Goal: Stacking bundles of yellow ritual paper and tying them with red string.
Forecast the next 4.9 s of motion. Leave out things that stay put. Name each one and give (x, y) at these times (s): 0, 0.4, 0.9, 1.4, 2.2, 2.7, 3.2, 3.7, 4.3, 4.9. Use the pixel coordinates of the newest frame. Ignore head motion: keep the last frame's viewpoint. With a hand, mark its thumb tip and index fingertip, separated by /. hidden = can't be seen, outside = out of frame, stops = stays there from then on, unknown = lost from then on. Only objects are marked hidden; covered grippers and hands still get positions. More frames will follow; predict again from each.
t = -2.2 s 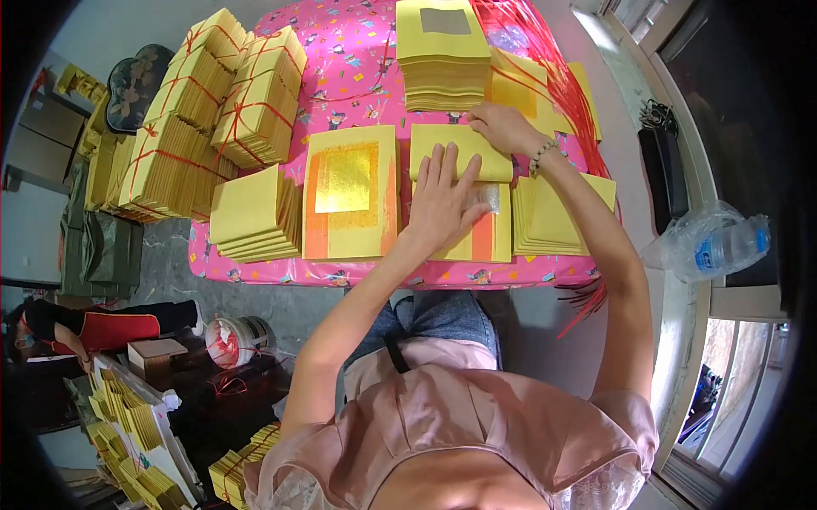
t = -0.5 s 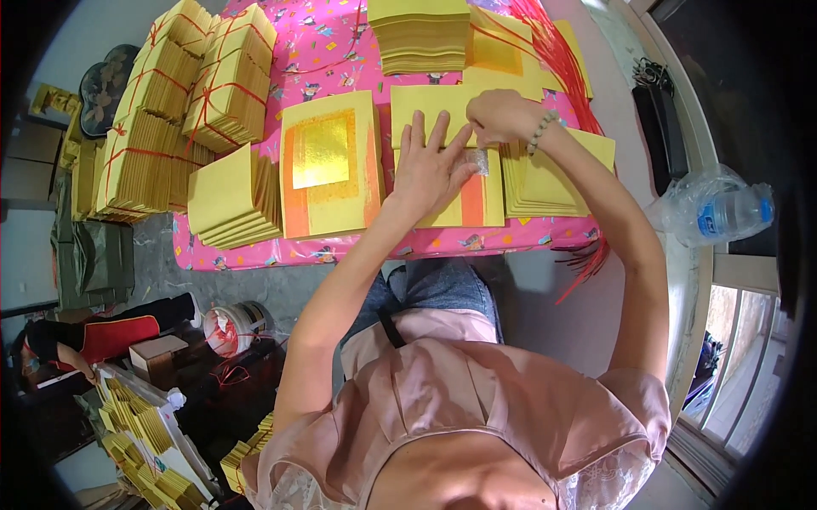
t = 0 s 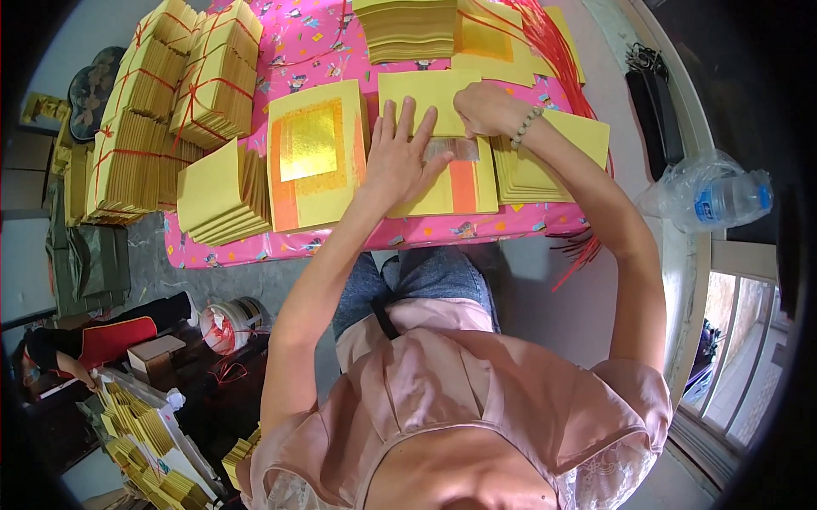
folded yellow paper packet: (431, 103) (430, 101) (423, 87) (532, 92) (545, 151) (545, 155) (541, 156) (537, 158) (543, 145) (554, 147)
folded yellow paper packet: hidden hidden (463, 165) (463, 165) (463, 165) (463, 165) (463, 165) (463, 165) (463, 165) (440, 158)
right hand: (473, 136)/(477, 120) (460, 136)/(464, 111) (458, 107)/(464, 96) (583, 109)/(583, 80) (580, 159)/(584, 137) (578, 162)/(584, 139) (580, 159)/(590, 134) unknown

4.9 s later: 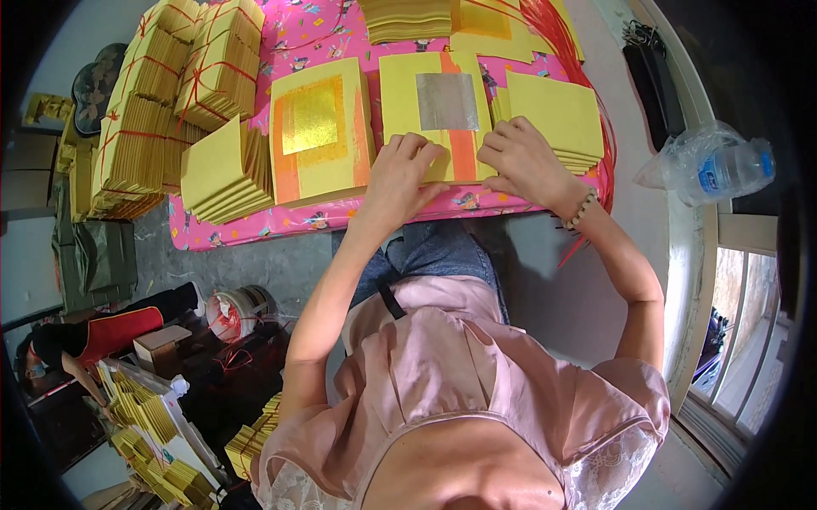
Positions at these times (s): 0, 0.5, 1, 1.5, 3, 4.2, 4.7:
folded yellow paper packet: (435, 117) (433, 115) (433, 115) (433, 116) (426, 71) stops
left hand: (442, 187)/(441, 152) (444, 184)/(442, 156) (445, 181)/(439, 158) (443, 182)/(439, 156) (473, 128)/(456, 77) (471, 122)/(453, 77) (471, 128)/(448, 83)
right hand: (489, 183)/(492, 163) (488, 171)/(495, 163) (490, 163)/(495, 158) (491, 163)/(495, 158) (449, 52)/(449, 48) (436, 61)/(428, 53) (436, 61)/(430, 53)

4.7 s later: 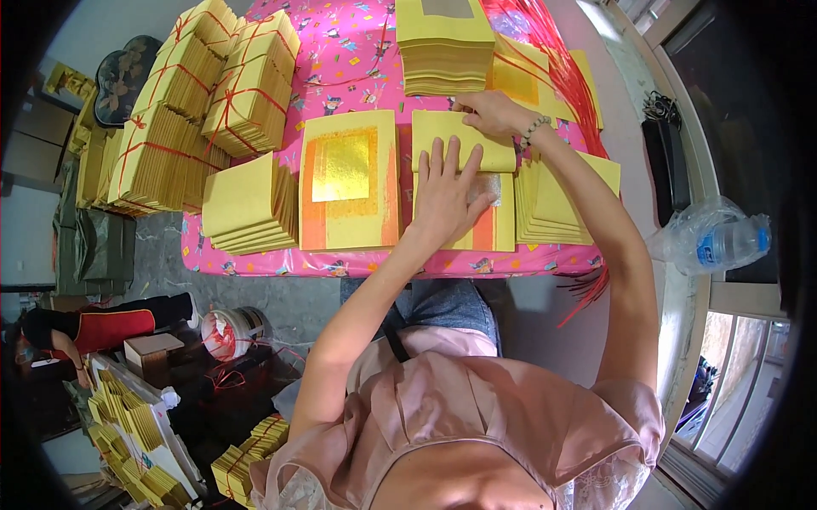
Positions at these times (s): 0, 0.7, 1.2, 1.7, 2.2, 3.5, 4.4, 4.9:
folded yellow paper packet: (462, 142) (462, 141) (460, 141) (459, 143) (460, 140) (572, 180) (556, 193) (561, 189)
left hand: (493, 194)/(477, 148) (494, 197)/(484, 149) (493, 196)/(482, 151) (481, 201)/(461, 151) (475, 190)/(459, 146) (551, 214)/(581, 204) (530, 228)/(554, 209) (540, 227)/(557, 193)
right hand: (465, 120)/(460, 111) (471, 113)/(459, 112) (495, 139)/(495, 135) (498, 176)/(496, 155) (486, 172)/(483, 148) (612, 196)/(615, 173) (599, 205)/(605, 183) (601, 195)/(598, 180)

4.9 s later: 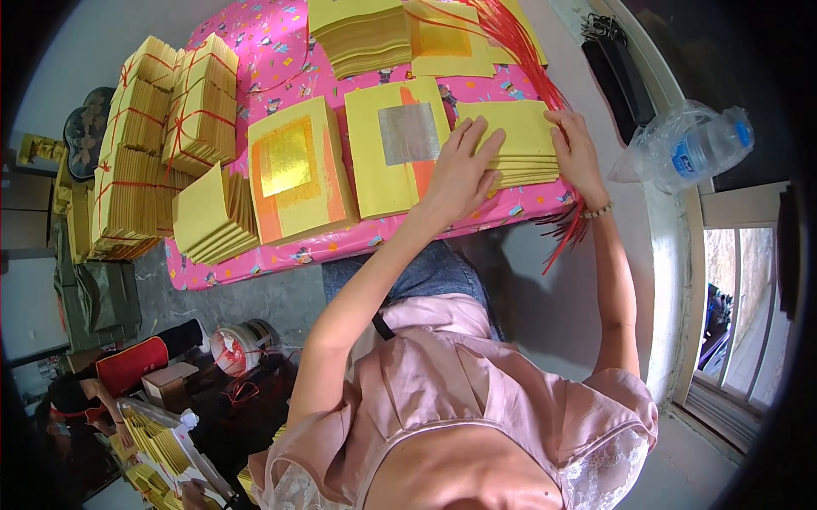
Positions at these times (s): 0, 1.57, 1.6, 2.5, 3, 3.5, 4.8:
folded yellow paper packet: (508, 130) (509, 113) stops
folded yellow paper packet: (397, 147) (404, 146) (403, 146) (402, 146) (399, 135) (399, 115) (404, 109)
left hand: (494, 173)/(502, 134) (413, 211)/(410, 185) (413, 211)/(410, 185) (412, 208)/(409, 186) (407, 194)/(402, 182) (424, 165)/(415, 125) (433, 148)/(416, 103)
right hand: (556, 129)/(550, 114) (456, 190)/(465, 183) (456, 191)/(465, 183) (455, 189)/(468, 182) (439, 193)/(437, 174) (414, 90)/(418, 85) (392, 88)/(393, 82)

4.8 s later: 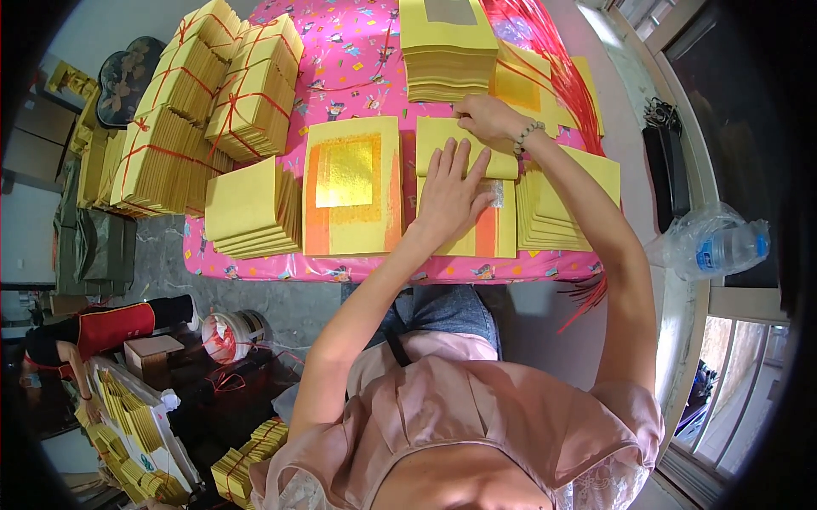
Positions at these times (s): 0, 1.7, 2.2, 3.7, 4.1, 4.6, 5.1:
folded yellow paper packet: (466, 148) (464, 149) (460, 144) (563, 190) stops
left hand: (491, 196)/(486, 149) (488, 201)/(463, 149) (474, 188)/(460, 146) (543, 220)/(567, 197) (540, 226)/(563, 206) (561, 194)/(560, 148) (560, 195)/(535, 165)
right hand: (459, 123)/(460, 117) (493, 189)/(501, 178) (484, 178)/(487, 164) (593, 214)/(599, 198) (591, 216)/(601, 198) (594, 222)/(605, 207) (521, 252)/(539, 244)

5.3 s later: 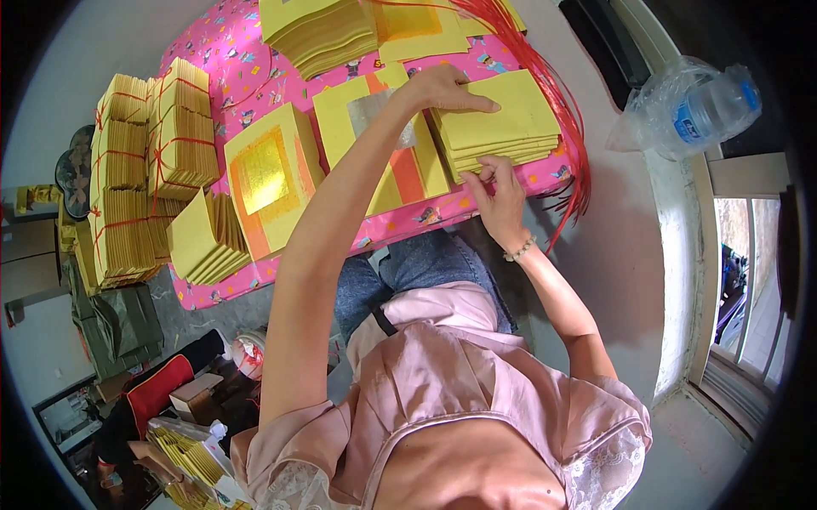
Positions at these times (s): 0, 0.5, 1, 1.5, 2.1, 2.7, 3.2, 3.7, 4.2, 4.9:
folded yellow paper packet: (495, 108) (496, 112) (501, 108) (503, 75) (376, 109) (387, 101) (385, 105) (383, 104) (372, 113) hidden
stack of folded yellow paper: (497, 125) (496, 125) (500, 122) (498, 87) (374, 121) (380, 117) (378, 122) (377, 120) (368, 126) (402, 149)
stack of folded yellow paper: (208, 237) (208, 237) (208, 237) (208, 237) (208, 237) (208, 237) (210, 238) (217, 241) (198, 255) (304, 107)
left hand: (495, 114)/(459, 84) (498, 115)/(461, 96) (501, 110)/(467, 105) (494, 82)/(456, 75) (377, 126)/(340, 116) (207, 240)/(183, 253) (198, 247)/(217, 246) (218, 242)/(221, 253) (194, 268)/(200, 262) (260, 112)/(284, 101)
right hand: (466, 176)/(483, 162) (494, 175)/(514, 162) (532, 138)/(519, 141) (531, 100)/(523, 86) (401, 108)/(399, 105) (413, 105)/(413, 61) (412, 104)/(412, 61) (410, 105)/(411, 63) (399, 113)/(405, 66) (401, 119)/(411, 67)

